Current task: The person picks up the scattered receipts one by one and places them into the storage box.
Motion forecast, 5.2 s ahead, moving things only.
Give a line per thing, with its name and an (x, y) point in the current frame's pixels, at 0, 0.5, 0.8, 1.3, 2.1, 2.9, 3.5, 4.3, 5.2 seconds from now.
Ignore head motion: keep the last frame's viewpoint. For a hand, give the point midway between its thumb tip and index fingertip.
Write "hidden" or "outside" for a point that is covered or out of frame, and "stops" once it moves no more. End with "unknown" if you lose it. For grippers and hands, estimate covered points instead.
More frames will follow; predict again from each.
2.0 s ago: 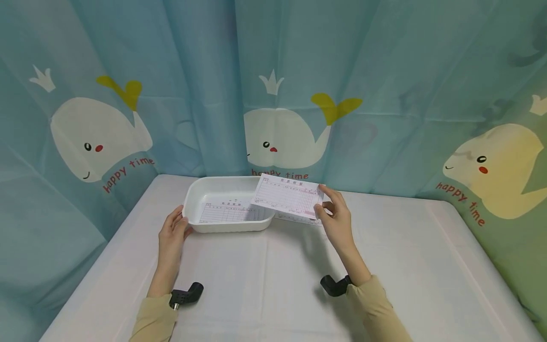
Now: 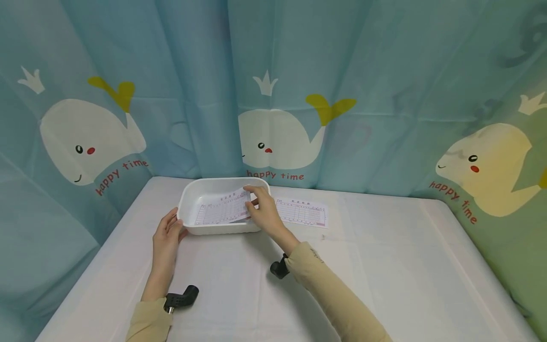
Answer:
right hand: (245, 195) (249, 194) (253, 194) (264, 192) (288, 197) (311, 201) (316, 205) (319, 210) (319, 211)

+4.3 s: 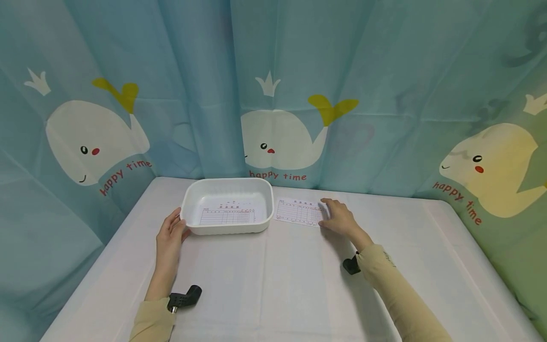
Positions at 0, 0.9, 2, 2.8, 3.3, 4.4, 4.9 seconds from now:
white paper receipt with pink print: (302, 212) (301, 211) (303, 213) (303, 210) (305, 204) (301, 187) (291, 180)
right hand: (321, 211) (321, 212) (326, 209) (324, 202) (326, 196) (323, 181) (313, 175)

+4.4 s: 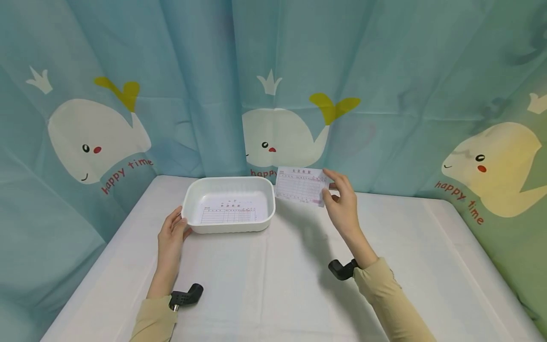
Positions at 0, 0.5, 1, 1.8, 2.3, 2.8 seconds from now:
white paper receipt with pink print: (302, 186) (292, 179) (263, 182) (231, 195) (232, 204) hidden
right hand: (324, 180) (314, 174) (285, 174) (251, 184) (250, 190) unknown

